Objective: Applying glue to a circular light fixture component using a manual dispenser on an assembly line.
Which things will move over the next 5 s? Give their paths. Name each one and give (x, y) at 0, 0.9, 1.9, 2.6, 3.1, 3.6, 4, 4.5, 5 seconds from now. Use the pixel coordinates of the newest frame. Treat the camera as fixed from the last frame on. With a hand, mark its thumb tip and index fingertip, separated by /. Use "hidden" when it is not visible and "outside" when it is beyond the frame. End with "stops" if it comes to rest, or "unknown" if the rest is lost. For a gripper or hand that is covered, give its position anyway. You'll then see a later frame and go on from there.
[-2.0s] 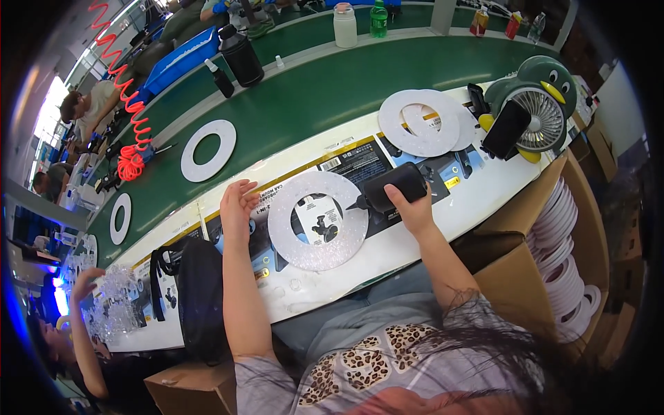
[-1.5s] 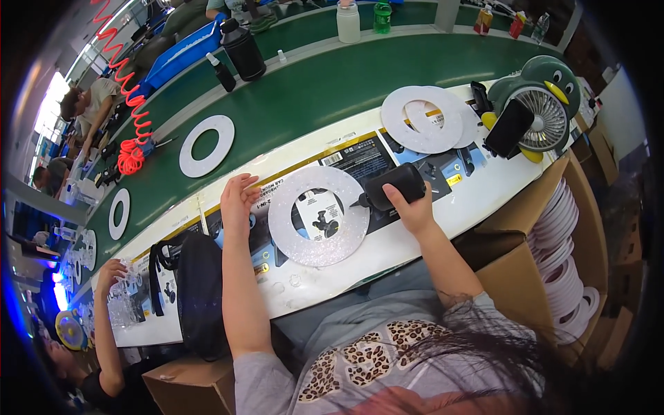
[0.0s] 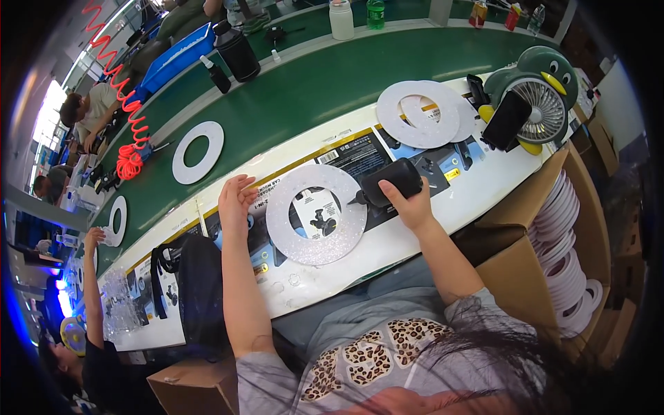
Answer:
black glue bottle: (390, 184) (359, 143) (356, 151) (357, 150) (365, 138) (365, 139) (364, 138) (365, 137) (360, 140)
right hand: (379, 184)/(380, 183) (347, 147)/(351, 145) (342, 161)/(351, 159) (344, 160)/(351, 156) (352, 147)/(362, 147) (352, 147)/(363, 151) (348, 145)/(364, 153) (351, 144)/(363, 148) (347, 150)/(355, 149)

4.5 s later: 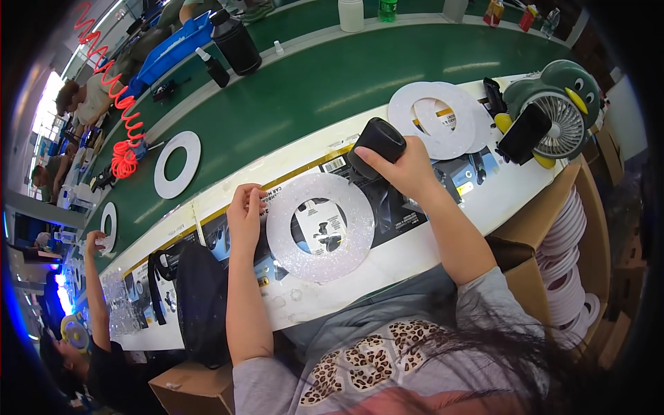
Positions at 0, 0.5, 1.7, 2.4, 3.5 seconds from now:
black glue bottle: (377, 146) (371, 149) (369, 150) (362, 163) (358, 165)
right hand: (362, 155)/(374, 157) (357, 160)/(365, 158) (355, 161)/(365, 160) (344, 177)/(353, 172) (342, 178)/(353, 174)

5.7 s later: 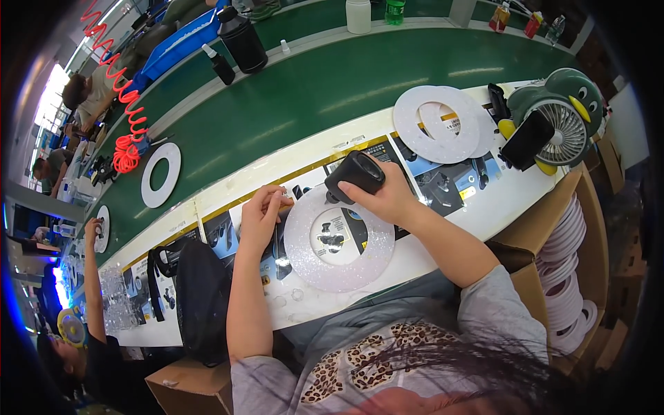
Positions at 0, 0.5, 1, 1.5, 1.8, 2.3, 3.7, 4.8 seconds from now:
black glue bottle: hidden (355, 175) (354, 176) (356, 173) (347, 182) (347, 184) (344, 185) (353, 171)

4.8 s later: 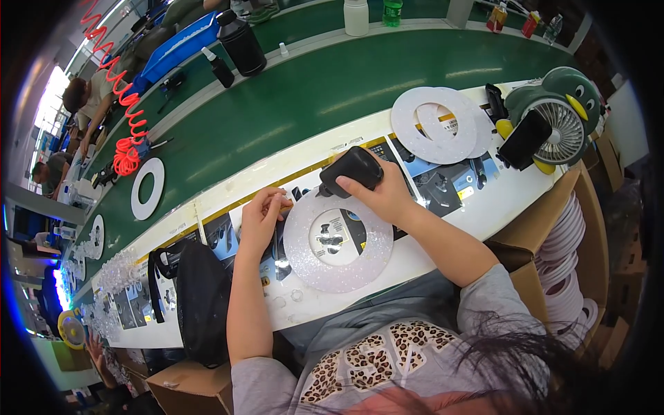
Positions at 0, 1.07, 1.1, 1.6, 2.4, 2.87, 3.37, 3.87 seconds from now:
black glue bottle: (351, 172) (350, 169) (350, 169) (350, 168) (351, 167) (342, 177) (340, 180) hidden
right hand: (340, 184)/(344, 165) (340, 176)/(341, 161) (340, 176)/(341, 161) (341, 176)/(342, 161) (341, 176)/(342, 162) (335, 192)/(332, 163) (333, 196)/(328, 168) unknown

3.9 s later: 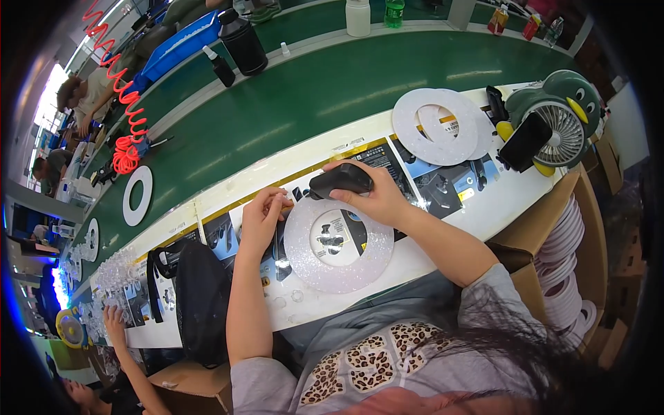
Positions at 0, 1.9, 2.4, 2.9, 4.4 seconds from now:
black glue bottle: hidden (344, 177) (379, 137) (375, 137) (340, 138)
glittery white ring: (338, 239) (338, 239) (338, 239) (335, 238) (425, 117)

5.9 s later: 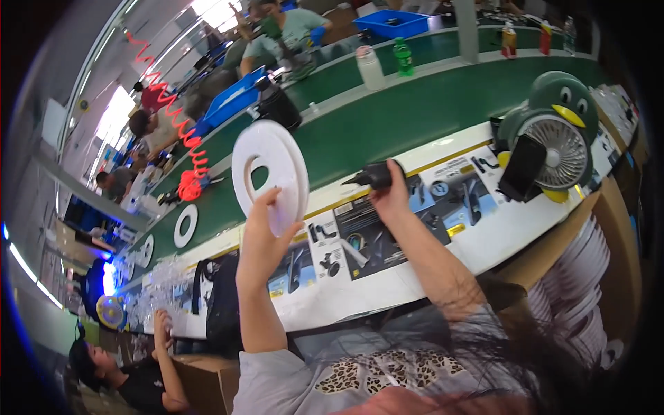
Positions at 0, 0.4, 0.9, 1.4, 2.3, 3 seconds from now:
black glue bottle: (378, 175) (380, 179) (379, 185) (370, 200) (361, 210) (358, 209)
glittery white ring: (267, 178) (319, 254) stops
stack of white rings: (276, 178) (325, 252) stops
left hand: (304, 225)/(284, 191) (337, 291)/(333, 261) (290, 223)/(286, 216) (282, 216)/(287, 217) (289, 216)/(294, 220) (288, 217)/(294, 220)
right hand: (392, 160)/(382, 169) (391, 160)/(382, 166) (383, 168)/(379, 168) (364, 194)/(369, 184) (356, 207)/(359, 196) (351, 206)/(355, 198)

